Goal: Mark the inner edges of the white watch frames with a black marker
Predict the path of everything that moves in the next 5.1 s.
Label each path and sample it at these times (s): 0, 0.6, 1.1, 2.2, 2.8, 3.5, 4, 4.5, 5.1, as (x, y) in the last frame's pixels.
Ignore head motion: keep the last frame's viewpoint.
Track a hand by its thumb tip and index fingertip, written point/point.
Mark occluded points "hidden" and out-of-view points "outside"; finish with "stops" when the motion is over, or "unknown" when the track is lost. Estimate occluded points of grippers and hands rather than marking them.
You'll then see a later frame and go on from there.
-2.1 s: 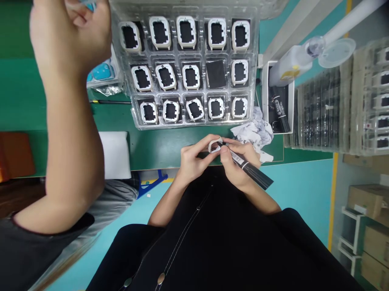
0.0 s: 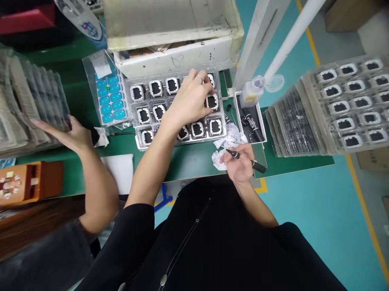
black marker: (246, 161) (225, 163) (217, 162) (217, 163) (218, 163) (218, 164) stops
white watch frame: (211, 101) (196, 150) (198, 153) (199, 153) (199, 153) stops
left hand: (183, 105)/(181, 94) (177, 161)/(170, 145) (176, 159)/(174, 146) stops
right hand: (211, 153)/(207, 151) (185, 158)/(190, 155) (177, 154)/(177, 155) stops

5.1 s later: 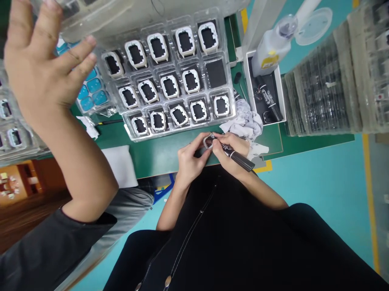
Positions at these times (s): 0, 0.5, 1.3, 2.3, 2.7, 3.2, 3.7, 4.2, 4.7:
left hand: (181, 146)/(180, 133) (185, 148)/(178, 132) (183, 147)/(177, 130) (179, 145)/(180, 131) (179, 145)/(180, 132) (180, 145)/(179, 132) (181, 145)/(179, 132) (185, 155)/(176, 133) (185, 156)/(176, 133)
right hand: (183, 140)/(183, 145) (183, 139)/(186, 144) (186, 141)/(191, 137) (181, 142)/(182, 141) (182, 140)/(183, 140) (181, 140)/(181, 140) (181, 140)/(182, 142) (187, 147)/(191, 144) (190, 150)/(195, 147)

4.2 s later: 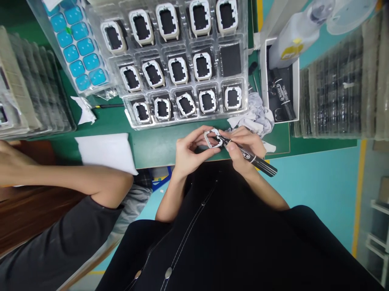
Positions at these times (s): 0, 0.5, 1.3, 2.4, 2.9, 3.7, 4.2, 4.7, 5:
black marker: (249, 157) (250, 157) (247, 156) (262, 196) (262, 199) (263, 197) (263, 194) (264, 184) (272, 177)
white watch frame: (213, 138) (212, 138) (212, 138) (217, 162) (215, 163) (218, 160) (218, 158) (217, 156) (214, 150)
left hand: (191, 151)/(183, 127) (191, 152)/(183, 127) (192, 153)/(184, 128) (201, 196)/(193, 148) (189, 192)/(192, 149) (200, 186)/(193, 149) (200, 179)/(192, 151) (199, 169)/(193, 146) (195, 166)/(187, 139)
right hand: (195, 143)/(200, 140) (199, 146)/(204, 143) (199, 147)/(203, 142) (216, 185)/(225, 178) (219, 184)/(226, 177) (216, 184)/(221, 177) (214, 182)/(220, 176) (211, 172)/(217, 167) (232, 176)/(239, 158)

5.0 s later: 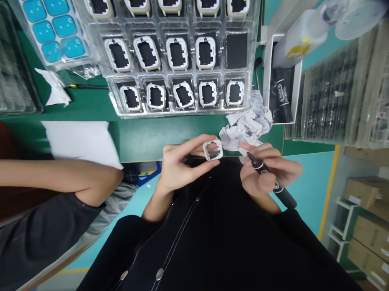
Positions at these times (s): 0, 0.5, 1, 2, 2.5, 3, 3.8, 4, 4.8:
black marker: (272, 180) (271, 145) (282, 149) (282, 161) (264, 167) (274, 162) (290, 153) (257, 142) (279, 167)
white watch frame: (213, 150) (213, 138) (214, 136) (224, 139) (227, 142) (217, 141) (218, 159) (218, 156) (207, 98)
left hand: (192, 165)/(185, 136) (192, 152)/(183, 126) (191, 150)/(183, 125) (196, 151)/(193, 128) (196, 148)/(204, 134) (194, 156)/(187, 128) (195, 180)/(190, 140) (192, 180)/(189, 140) (175, 115)/(167, 73)
right hand: (230, 176)/(239, 159) (215, 134)/(228, 126) (229, 127)/(241, 128) (215, 137)/(229, 149) (194, 142)/(208, 151) unknown

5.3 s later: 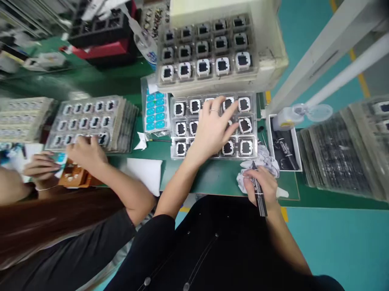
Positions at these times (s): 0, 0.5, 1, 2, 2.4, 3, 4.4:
black marker: (259, 192) (255, 188) (263, 191) (249, 171) (238, 184) (238, 185) (237, 189)
white watch frame: (179, 109) (179, 107) (212, 167) (216, 169) (215, 167) (217, 169) (218, 170)
left hand: (207, 121)/(202, 103) (155, 107)/(144, 103) (189, 167)/(182, 157) (203, 181)/(192, 163) (202, 179)/(192, 163) (202, 176)/(197, 164) (200, 174)/(197, 165)
right hand: (214, 175)/(213, 172) (212, 173)/(210, 171) (224, 185)/(226, 163) (225, 169)/(215, 162) (204, 177)/(210, 173) (202, 175)/(204, 175) (200, 173)/(200, 175)

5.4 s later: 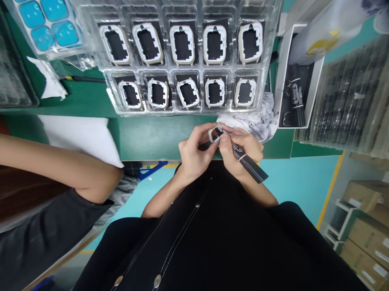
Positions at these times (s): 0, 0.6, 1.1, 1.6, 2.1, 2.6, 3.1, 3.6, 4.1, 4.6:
black marker: (245, 159) (247, 161) (249, 159) (247, 159) (246, 160) (242, 165) (251, 161) (253, 161) (260, 161) (272, 166)
white watch frame: (215, 133) (215, 135) (215, 135) (215, 136) (215, 136) (215, 137) (215, 136) (215, 137) (219, 138) (195, 107)
left hand: (192, 138)/(187, 125) (195, 140)/(185, 125) (198, 143)/(183, 123) (196, 140)/(185, 124) (194, 139)/(186, 125) (190, 137)/(187, 126) (200, 148)/(183, 124) (198, 145)/(183, 124) (199, 148)/(185, 124) (169, 117)/(140, 84)
right hand: (191, 135)/(193, 140) (192, 135)/(192, 140) (194, 137)/(197, 141) (192, 136)/(198, 139) (193, 136)/(195, 139) (191, 134)/(191, 144) (200, 140)/(205, 145) (201, 142)/(207, 144) (208, 138)/(213, 141) (216, 144)/(227, 137)

